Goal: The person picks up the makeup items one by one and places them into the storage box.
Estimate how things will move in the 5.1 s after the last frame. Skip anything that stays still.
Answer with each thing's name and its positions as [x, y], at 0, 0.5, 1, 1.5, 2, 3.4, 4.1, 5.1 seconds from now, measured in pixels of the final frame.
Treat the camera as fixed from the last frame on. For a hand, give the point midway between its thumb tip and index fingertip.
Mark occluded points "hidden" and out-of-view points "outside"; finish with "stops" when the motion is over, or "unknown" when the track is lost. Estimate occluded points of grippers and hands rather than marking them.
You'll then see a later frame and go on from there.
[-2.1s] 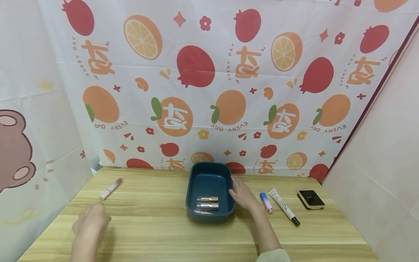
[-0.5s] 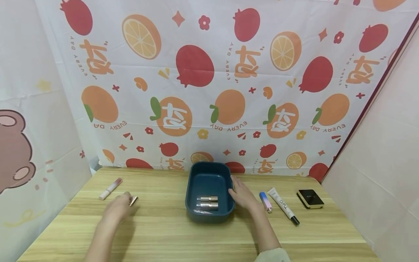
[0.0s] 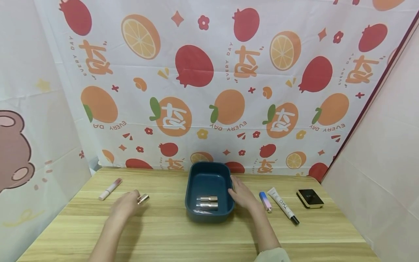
rose-gold lipstick: hidden hidden [150, 198] [153, 197] [156, 194] [171, 186] [185, 183] [197, 183]

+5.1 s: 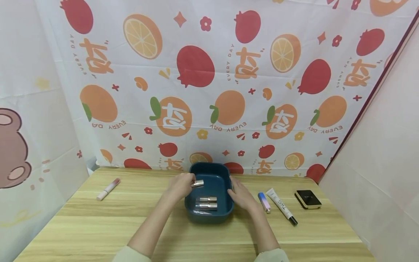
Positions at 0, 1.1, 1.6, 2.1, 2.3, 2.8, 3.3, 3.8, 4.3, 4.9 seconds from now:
rose-gold lipstick: [197, 183] [208, 186] [209, 191] [211, 191] [211, 193] [211, 191] [211, 190] [210, 192] [210, 192] [206, 191]
left hand: [181, 185] [192, 189] [193, 192] [195, 192] [196, 192] [196, 192] [196, 191] [196, 191] [196, 192] [193, 186]

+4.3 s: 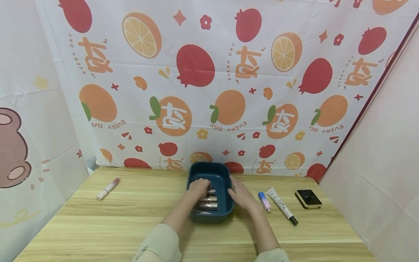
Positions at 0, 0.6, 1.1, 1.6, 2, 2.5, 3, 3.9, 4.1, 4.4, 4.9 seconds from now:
left hand: [197, 192] [193, 186] [191, 180] [182, 176] [171, 175] [159, 178] [148, 179] [122, 180] [116, 179] [110, 181] [97, 188]

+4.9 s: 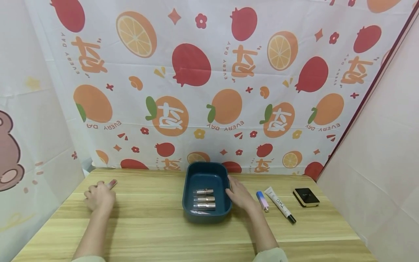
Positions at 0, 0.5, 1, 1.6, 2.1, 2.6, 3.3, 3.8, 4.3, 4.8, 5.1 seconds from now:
pale pink lip gloss tube: [109, 187] [108, 188] [108, 189] [115, 181] [132, 171] [145, 171] [162, 173] [171, 174] [181, 175] [188, 176] [194, 176]
left hand: [93, 189] [91, 192] [90, 193] [99, 184] [116, 174] [131, 173] [149, 175] [156, 175] [166, 177] [173, 178] [179, 177]

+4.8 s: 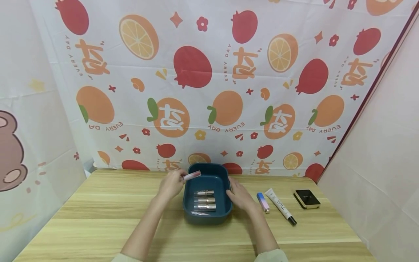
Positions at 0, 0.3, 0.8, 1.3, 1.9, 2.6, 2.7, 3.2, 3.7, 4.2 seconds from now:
pale pink lip gloss tube: [189, 176] [195, 176] [203, 177] [203, 180] [207, 184] [201, 178] stops
left hand: [174, 179] [180, 178] [189, 179] [189, 182] [195, 184] [192, 179] [191, 177] [177, 180] stops

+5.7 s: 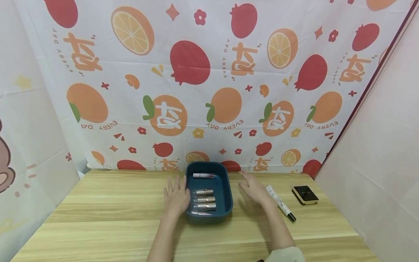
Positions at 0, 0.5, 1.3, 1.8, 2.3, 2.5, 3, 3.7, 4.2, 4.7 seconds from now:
right hand: [228, 178] [242, 177] [249, 191] [251, 195] [252, 198] [252, 197] [252, 197] stops

